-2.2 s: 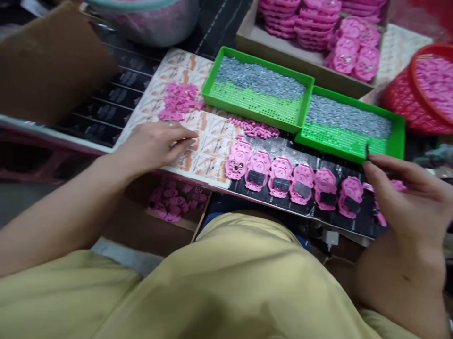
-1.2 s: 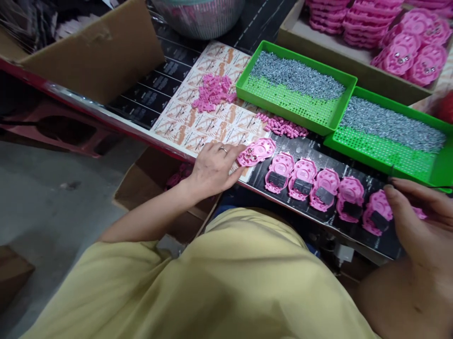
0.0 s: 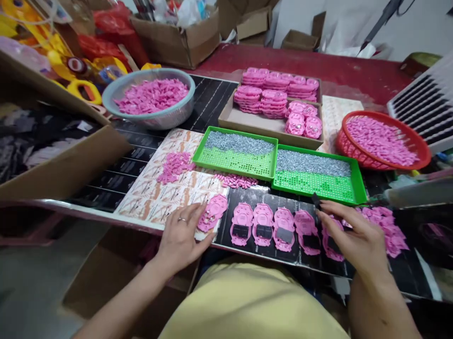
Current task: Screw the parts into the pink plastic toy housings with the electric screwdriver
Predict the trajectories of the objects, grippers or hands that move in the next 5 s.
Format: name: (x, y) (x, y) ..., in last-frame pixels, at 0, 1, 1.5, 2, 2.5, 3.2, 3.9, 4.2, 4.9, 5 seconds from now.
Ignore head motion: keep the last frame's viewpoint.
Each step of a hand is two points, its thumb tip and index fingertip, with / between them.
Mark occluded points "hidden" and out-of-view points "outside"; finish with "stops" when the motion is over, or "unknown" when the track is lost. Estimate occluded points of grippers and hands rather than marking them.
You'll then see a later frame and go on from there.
pink toy housing with metal contacts: (212, 213) (198, 219) (191, 222) (189, 221) (127, 186) stops
small black rectangular piece: (316, 202) (304, 229) (305, 235) (301, 232) (305, 228) (311, 222) (371, 240) (269, 234) (197, 204) (198, 202)
right hand: (319, 214)/(318, 206) (312, 244)/(311, 236) (308, 248)/(309, 239) (305, 246)/(304, 236) unknown

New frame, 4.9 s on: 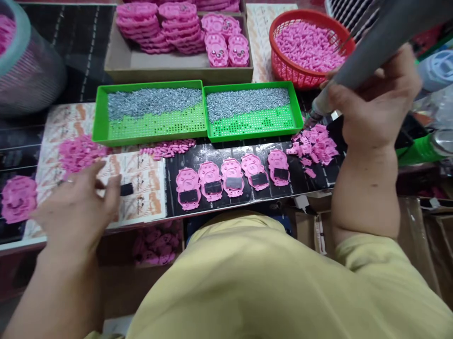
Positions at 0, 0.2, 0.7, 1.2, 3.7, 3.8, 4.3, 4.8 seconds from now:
grey electric screwdriver: (379, 45) (405, 70) (443, 62) (422, 86) outside outside (415, 110) (392, 106)
pink toy housing with black insert: (279, 168) (279, 168) (279, 168) (278, 153) stops
left hand: (126, 180)/(135, 170) (205, 181)/(205, 168) (277, 181)/(283, 164) (283, 168)/(280, 156) (274, 164)/(275, 161) stops
right hand: (321, 98)/(363, 51) (370, 85)/(379, 45) (342, 121)/(391, 58) (363, 119)/(372, 74) (336, 29)/(337, 34) (343, 34)/(343, 43) (377, 99)/(341, 140) (333, 108)/(320, 139)

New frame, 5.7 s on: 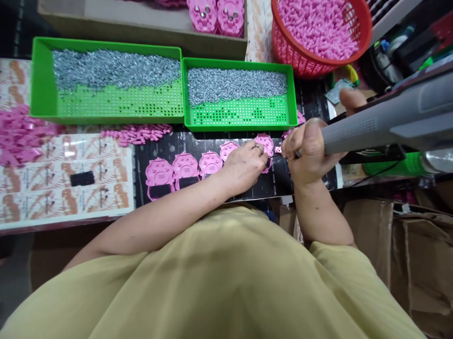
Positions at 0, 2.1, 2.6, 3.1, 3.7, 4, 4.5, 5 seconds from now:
grey electric screwdriver: hidden (386, 136) (384, 55) outside outside (407, 7) outside outside
left hand: (263, 162)/(262, 160) (261, 164)/(262, 161) (261, 164)/(263, 160) (243, 115)/(244, 121) (252, 102)/(246, 105) (244, 101)/(239, 103) (241, 106)/(238, 108) (237, 110)/(245, 112)

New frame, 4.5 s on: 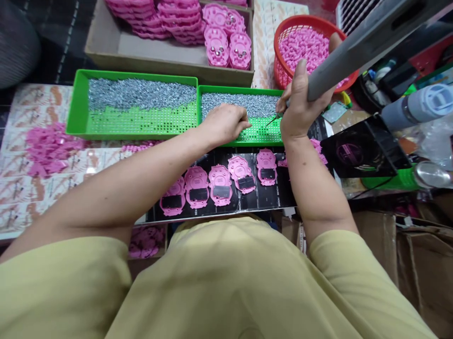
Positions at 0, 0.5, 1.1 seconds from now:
grey electric screwdriver: (357, 49) (354, 46) (380, 79)
left hand: (248, 125)/(244, 126) (244, 128)/(251, 129) (256, 139)/(255, 139)
right hand: (303, 67)/(322, 52) (298, 70)/(331, 43) (324, 76)/(301, 105)

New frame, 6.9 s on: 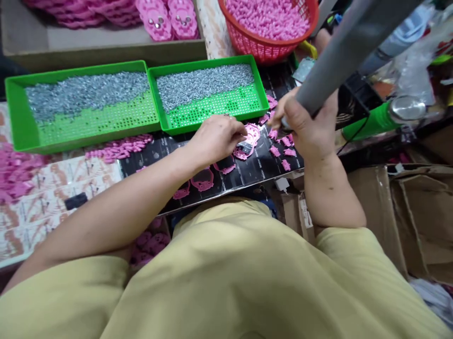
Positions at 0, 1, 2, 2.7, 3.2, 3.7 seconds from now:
grey electric screwdriver: (343, 52) hidden (336, 93) (281, 164) (294, 129) (312, 127)
left hand: (242, 138)/(245, 136) (213, 154)/(211, 151) (236, 175)/(233, 176) (234, 181)/(231, 181) (200, 121)/(202, 120) (231, 169)/(227, 158)

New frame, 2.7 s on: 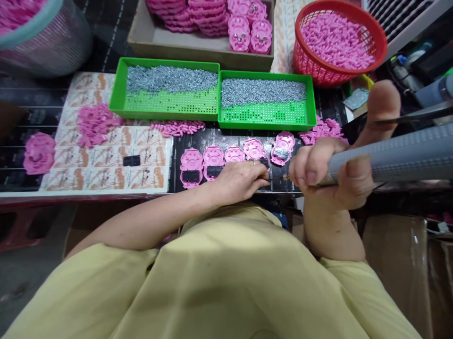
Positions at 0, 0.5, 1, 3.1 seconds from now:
grey electric screwdriver: (396, 158) (384, 138) (397, 142) (346, 41)
left hand: (265, 181)/(262, 181) (253, 118)/(253, 119) (264, 170)/(262, 159) (260, 160)/(259, 158)
right hand: (350, 167)/(350, 161) (337, 136)/(323, 154) (356, 134)/(368, 125) (299, 42)/(297, 60)

